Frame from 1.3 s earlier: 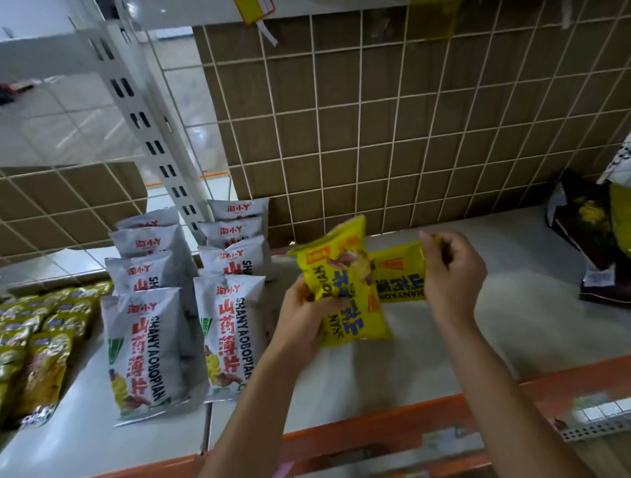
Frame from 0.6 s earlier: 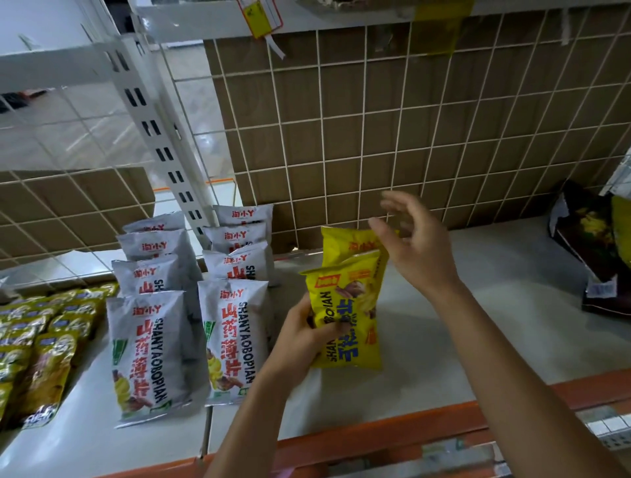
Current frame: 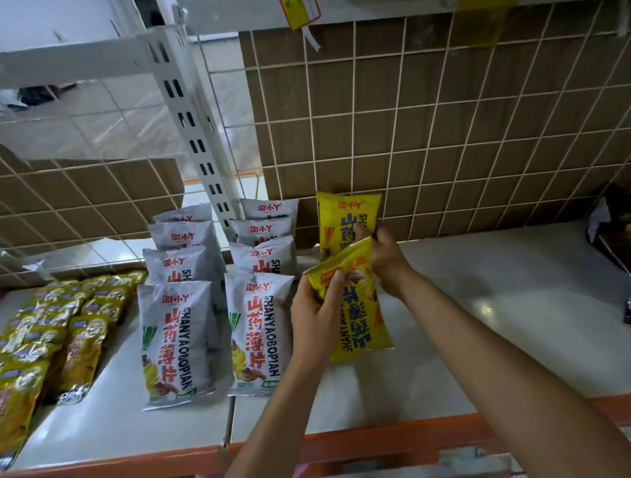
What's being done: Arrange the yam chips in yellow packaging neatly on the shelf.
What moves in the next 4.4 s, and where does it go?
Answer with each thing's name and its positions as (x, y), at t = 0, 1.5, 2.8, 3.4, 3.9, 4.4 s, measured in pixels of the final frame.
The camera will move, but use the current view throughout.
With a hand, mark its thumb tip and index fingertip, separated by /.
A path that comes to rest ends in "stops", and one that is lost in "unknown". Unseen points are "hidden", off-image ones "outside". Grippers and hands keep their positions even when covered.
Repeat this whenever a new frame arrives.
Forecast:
yellow yam chip bag: (347, 225) (333, 200) stops
yellow yam chip bag: (351, 301) (347, 246) (350, 255) (341, 249) (334, 250) (347, 241)
left hand: (344, 270)/(339, 271) (316, 202)/(328, 222) (364, 250)/(333, 237) (368, 274)/(311, 239) (387, 261)/(370, 220) (574, 276)/(574, 252)
right hand: (353, 225)/(348, 228) (341, 263)/(354, 255) (358, 225)/(360, 221) (350, 206)/(360, 212) (419, 228)/(420, 226) (625, 297)/outside

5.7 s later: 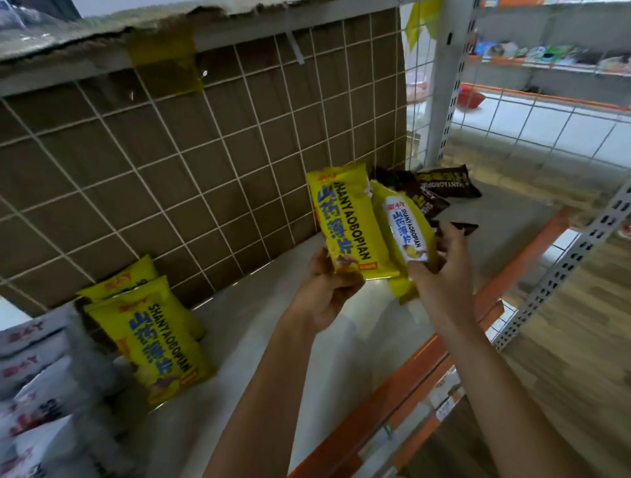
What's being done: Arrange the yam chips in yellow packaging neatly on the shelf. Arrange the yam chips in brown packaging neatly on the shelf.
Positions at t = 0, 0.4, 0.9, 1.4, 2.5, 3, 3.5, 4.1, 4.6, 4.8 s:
yellow yam chip bag: (350, 223) (265, 289) (190, 347) (155, 370) (129, 346) stops
yellow yam chip bag: (404, 237) (312, 279) (229, 311) (163, 293) (170, 387) (156, 427) (144, 439) (153, 422) stops
brown yam chip bag: (426, 200) (426, 200) (426, 200) (426, 200) (426, 200) (426, 200) (426, 200) (426, 200) (426, 200) (402, 213)
brown yam chip bag: (461, 231) (461, 231) (461, 231) (461, 231) (461, 231) (461, 231) (461, 231) (461, 231) (461, 231) (437, 252)
left hand: (362, 281)/(352, 246) (276, 323)/(274, 290) (204, 347)/(176, 333) (181, 364)/(135, 366) (210, 409)/(143, 367) (106, 464)/(58, 446) (71, 468)/(30, 458) (210, 353)/(213, 328) (357, 271)/(350, 237) (395, 255)/(376, 215)
right hand: (403, 258)/(428, 221) (339, 276)/(319, 280) (233, 323)/(224, 297) (176, 280)/(151, 287) (145, 367)/(173, 333) (126, 384)/(166, 368) (103, 394)/(171, 334) (249, 332)/(259, 304) (397, 286)/(410, 249) (428, 290)/(423, 244)

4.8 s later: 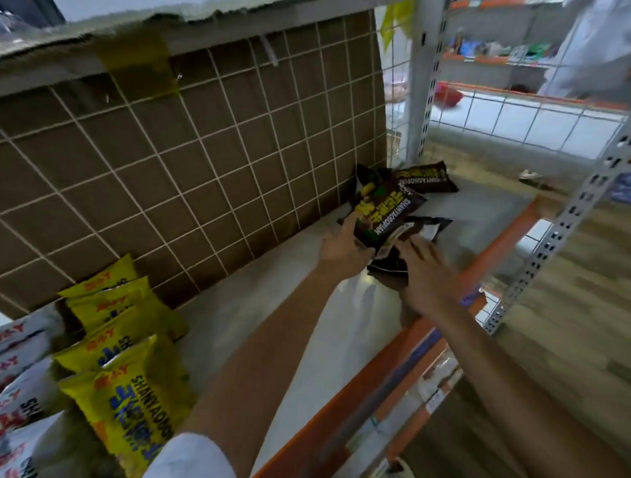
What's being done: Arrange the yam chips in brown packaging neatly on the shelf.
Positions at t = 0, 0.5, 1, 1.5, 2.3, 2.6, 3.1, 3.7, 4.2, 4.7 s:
brown yam chip bag: (383, 210) (362, 216) (274, 296) (254, 341) (254, 341) (254, 341) (277, 332) (264, 330) (225, 285) (219, 299)
brown yam chip bag: (409, 244) (383, 247) (335, 266) (256, 253) (204, 267) (206, 259) (195, 266) (174, 242) stops
left hand: (373, 249)/(354, 212) (339, 217)/(339, 211) (301, 333)/(306, 317) (272, 297)/(251, 279) (184, 258)/(158, 235) (196, 285)/(145, 258) (277, 323)/(231, 314) (267, 331)/(242, 302) (242, 300)/(211, 276) (252, 310)/(199, 297)
right hand: (405, 282)/(399, 238) (384, 250)/(381, 233) (333, 219)/(327, 218) (238, 196)/(237, 200) (195, 288)/(188, 251) (203, 268)/(208, 253) (192, 266)/(202, 252) (222, 239)/(228, 232) (215, 274)/(205, 273) (207, 241)/(208, 252)

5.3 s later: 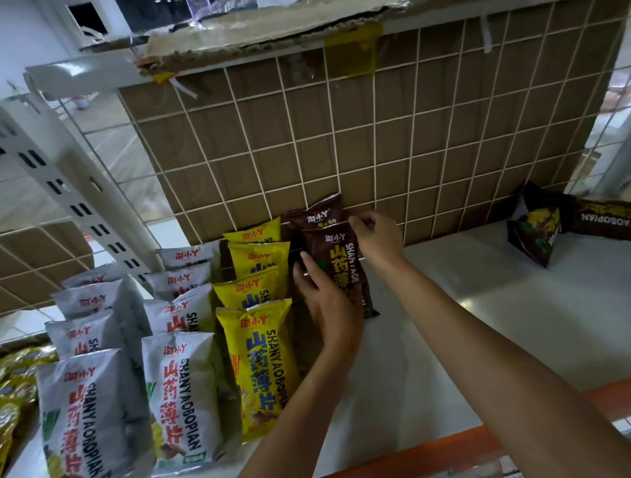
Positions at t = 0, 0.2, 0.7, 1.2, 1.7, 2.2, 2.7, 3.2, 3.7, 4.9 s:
brown yam chip bag: (340, 264) (330, 272) (338, 270) stops
brown yam chip bag: (536, 226) (536, 226) (536, 226) (543, 219) (535, 229) (494, 258) (433, 263) (355, 305) (348, 304) hidden
brown yam chip bag: (601, 218) (601, 218) (601, 218) outside outside outside (583, 275) (439, 312) (419, 321) (345, 311)
left hand: (355, 283)/(303, 252) (388, 276)/(359, 230) (528, 257)/(524, 212) (553, 235)/(551, 204) (537, 245)/(518, 202) (517, 263)/(492, 247) (465, 264)/(434, 237) (334, 270)/(339, 273) (335, 277)/(311, 264) (335, 262)/(336, 265)
right hand: (350, 215)/(352, 219) (390, 227)/(389, 225) (588, 243)/(586, 233) (588, 253)/(614, 209) (601, 241)/(611, 224) (533, 275)/(568, 263) (477, 279)/(491, 257) (406, 290)/(415, 276) (421, 268)/(421, 264) (363, 337)/(392, 276)

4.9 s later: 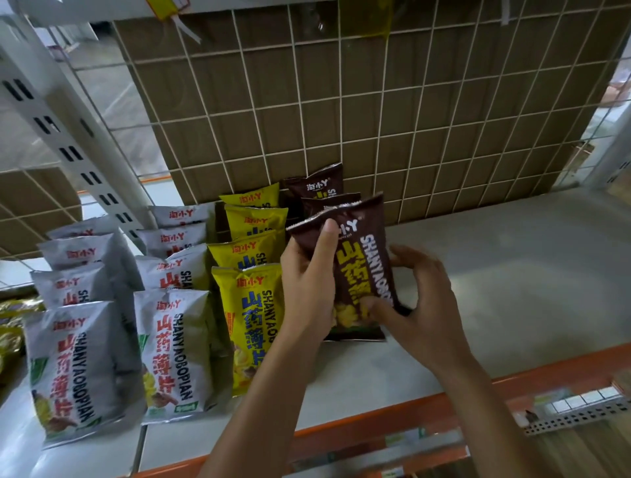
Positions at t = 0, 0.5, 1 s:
brown yam chip bag: (350, 266) (358, 303) (349, 323)
left hand: (339, 222)/(339, 228) (350, 261)/(313, 225) (336, 317)/(328, 294)
right hand: (361, 298)/(391, 243) (356, 310)/(371, 278) (355, 329)/(359, 296)

